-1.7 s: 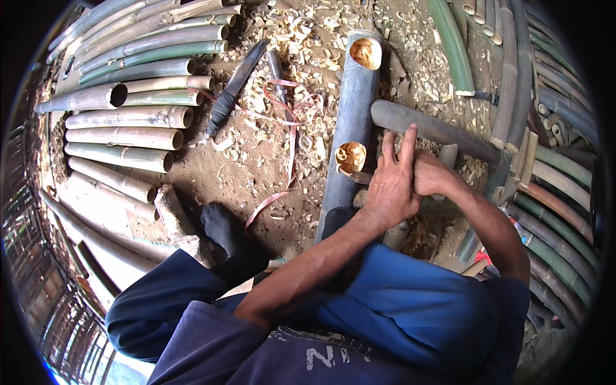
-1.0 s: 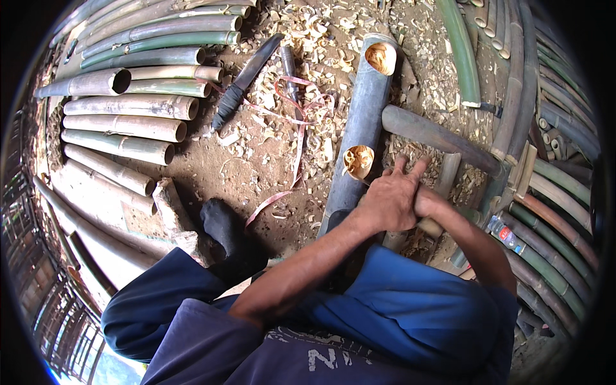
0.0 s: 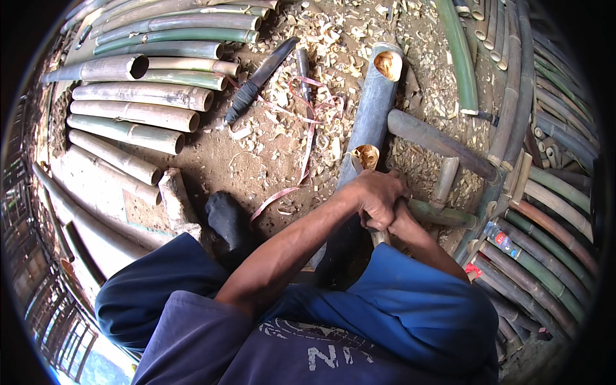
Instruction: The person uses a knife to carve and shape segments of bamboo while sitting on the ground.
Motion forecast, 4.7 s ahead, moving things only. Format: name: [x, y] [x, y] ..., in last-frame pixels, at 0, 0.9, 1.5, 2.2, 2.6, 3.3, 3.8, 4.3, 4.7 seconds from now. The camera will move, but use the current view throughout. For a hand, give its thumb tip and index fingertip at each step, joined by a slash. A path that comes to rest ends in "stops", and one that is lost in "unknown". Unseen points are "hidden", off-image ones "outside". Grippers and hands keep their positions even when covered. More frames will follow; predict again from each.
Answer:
curved carving knife with wrapped wooden handle: [366, 193] [335, 178] [364, 205] [333, 192] [367, 202] [356, 152] [349, 154] [379, 200] [378, 157]
left hand: [382, 227]/[403, 200] [303, 174]/[301, 167] [359, 242]/[344, 233] [314, 224]/[308, 211] [372, 233]/[355, 223] [335, 143]/[333, 142] [328, 148]/[326, 147] [368, 250]/[372, 230] [406, 187]/[445, 154]
right hand: [367, 205]/[368, 194] [350, 173]/[333, 171] [363, 189]/[355, 205] [348, 180]/[330, 187] [365, 186]/[361, 198] [360, 150]/[351, 144] [356, 148]/[346, 149] [374, 194]/[363, 197] [432, 168]/[432, 152]

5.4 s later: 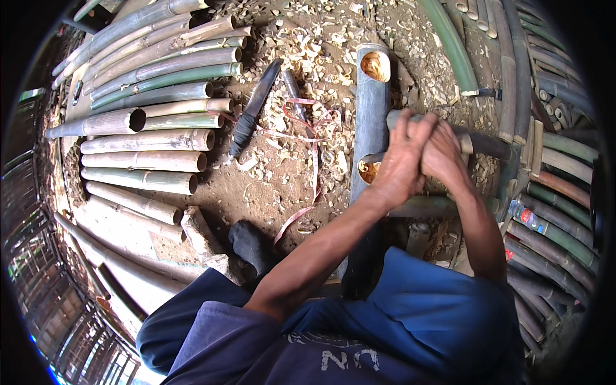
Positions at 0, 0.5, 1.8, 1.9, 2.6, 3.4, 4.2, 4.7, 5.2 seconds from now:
curved carving knife with wrapped wooden handle: [387, 156] [391, 186] [411, 221] [428, 140] [425, 80] [424, 75] stops
narrow chisel with round handle: [295, 96] [295, 96] [295, 96] [295, 96] [296, 92] [285, 57] [429, 171] [394, 194] [396, 180]
thick pale bamboo mallet: [418, 242] [418, 242] [418, 242] [418, 242] [418, 242] [418, 242] [453, 251] [443, 246] [494, 248]
left hand: [415, 169]/[432, 117] [425, 205]/[436, 162] [407, 223]/[428, 194] [432, 216]/[454, 182] [316, 95]/[308, 105] [209, 6]/outside [448, 143]/[453, 129] [416, 216]/[418, 203] [418, 191]/[419, 181]
right hand: [409, 151]/[412, 138] [411, 188]/[406, 178] [391, 197]/[388, 181] [426, 154]/[422, 132] [433, 116]/[438, 99] [442, 259]/[455, 253] [397, 308]/[409, 288] [405, 278]/[419, 255] [443, 274]/[459, 253]

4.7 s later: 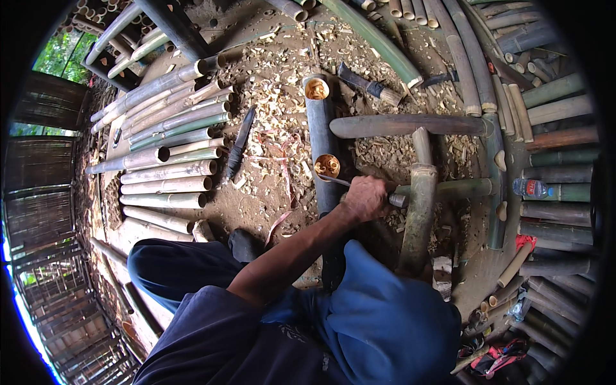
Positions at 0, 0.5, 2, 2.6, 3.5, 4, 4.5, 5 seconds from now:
narrow chisel with round handle: [358, 189] [356, 175] [348, 136] [333, 152] [359, 183] [350, 169] [327, 182] [313, 149]
thick pale bamboo mallet: [417, 226] [465, 204] [404, 151] [404, 126] [430, 213] [400, 175] [354, 170] [383, 169]
left hand: [387, 207]/[387, 194] [379, 181]/[381, 173] [375, 154]/[375, 158] [361, 171]/[363, 165] [387, 189]/[387, 177] [373, 166]/[373, 158] [356, 181]/[358, 168] [333, 138]/[335, 139]
right hand: [391, 273]/[407, 250] [421, 254]/[444, 234] [402, 182]/[424, 126] [390, 188]/[422, 106] [416, 258]/[448, 212] [392, 228]/[430, 176] [369, 235]/[389, 173] [383, 231]/[411, 172]

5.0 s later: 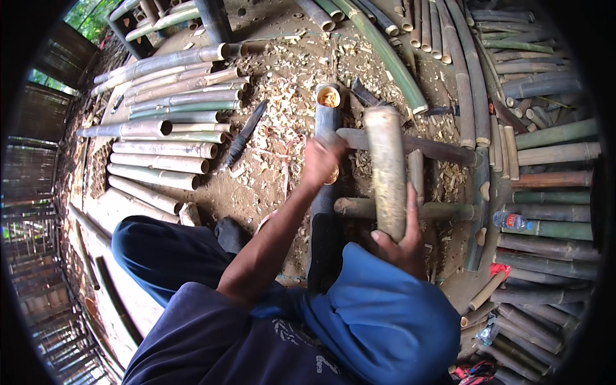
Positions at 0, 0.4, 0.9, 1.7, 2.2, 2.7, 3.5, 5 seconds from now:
narrow chisel with round handle: [327, 149] [287, 148] [301, 150] [307, 155] [322, 153] [336, 164] [304, 166] [305, 172]
thick pale bamboo mallet: [389, 178] [423, 203] [389, 141] [263, 126] [291, 125] [343, 145] [423, 194] [291, 158]
left hand: [341, 145]/[342, 146] [276, 120]/[285, 123] [298, 132]/[306, 126] [321, 143]/[318, 134] [347, 148]/[344, 136] [354, 151]/[352, 137] [315, 160]/[326, 148] [320, 157]/[319, 145]
right hand: [379, 236]/[411, 186] [413, 253]/[445, 204] [412, 195]/[399, 116] [326, 155]/[261, 118] [344, 171]/[299, 114] [372, 183]/[344, 119] [424, 241]/[443, 192] [343, 184]/[286, 141]

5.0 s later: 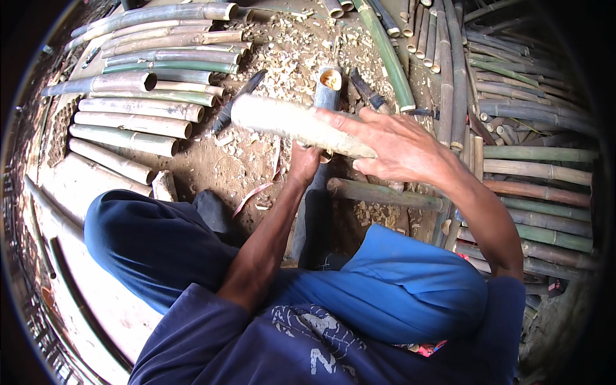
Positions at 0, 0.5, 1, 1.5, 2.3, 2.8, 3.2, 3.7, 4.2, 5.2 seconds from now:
narrow chisel with round handle: [307, 147] [325, 150] [335, 160] [301, 125] [309, 127] [320, 132] [312, 133] [317, 132] [351, 161] [352, 157]
thick pale bamboo mallet: [322, 130] [344, 116] [360, 140] [404, 175] [345, 120] [345, 124] [372, 145] [380, 129] [398, 154] [387, 152]
left hand: [328, 135]/[324, 124] [347, 149]/[346, 137] [366, 158]/[367, 151] [308, 101]/[306, 111] [324, 117]/[324, 116] [347, 128]/[349, 120] [329, 126]/[330, 129] [341, 125]/[342, 130] [374, 171]/[367, 165] [375, 165]/[367, 161]
right hand: [366, 163]/[324, 112] [375, 181]/[370, 113] [385, 195]/[392, 141] [404, 219]/[421, 174] [379, 172]/[369, 120] [378, 174]/[361, 120] [382, 182]/[383, 124] [393, 183]/[401, 121] [397, 195]/[418, 146] [380, 205]/[409, 159]

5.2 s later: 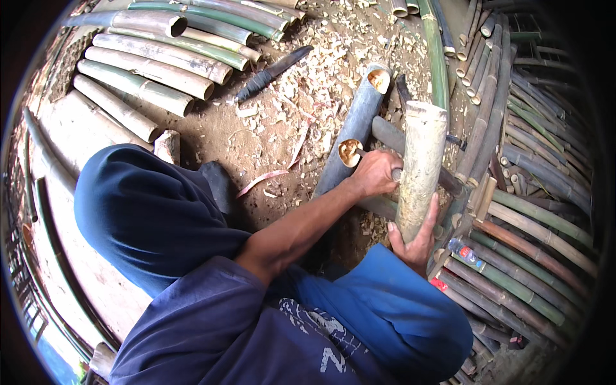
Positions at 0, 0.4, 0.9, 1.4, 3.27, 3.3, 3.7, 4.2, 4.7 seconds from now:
narrow chisel with round handle: [377, 165] [382, 143] [392, 146] [374, 142] [356, 119] [358, 120] [362, 172] [326, 90] [311, 136]
thick pale bamboo mallet: [420, 178] [428, 206] [407, 228] [443, 219] [396, 219] [394, 222] [424, 214] [416, 203] [383, 222]
left hand: [397, 181]/[391, 174] [407, 166]/[403, 160] [407, 172]/[403, 167] [389, 169]/[386, 154] [376, 119]/[372, 127] [377, 124]/[374, 131] [375, 184]/[381, 175] [349, 85]/[345, 81] [301, 136]/[315, 140]
right hand: [397, 228]/[439, 192] [397, 249]/[436, 221] [385, 260]/[412, 240] [422, 227]/[450, 219] [372, 249]/[410, 227] [370, 250]/[409, 228] [385, 252]/[430, 231] [385, 237]/[427, 218] [374, 253]/[409, 237]

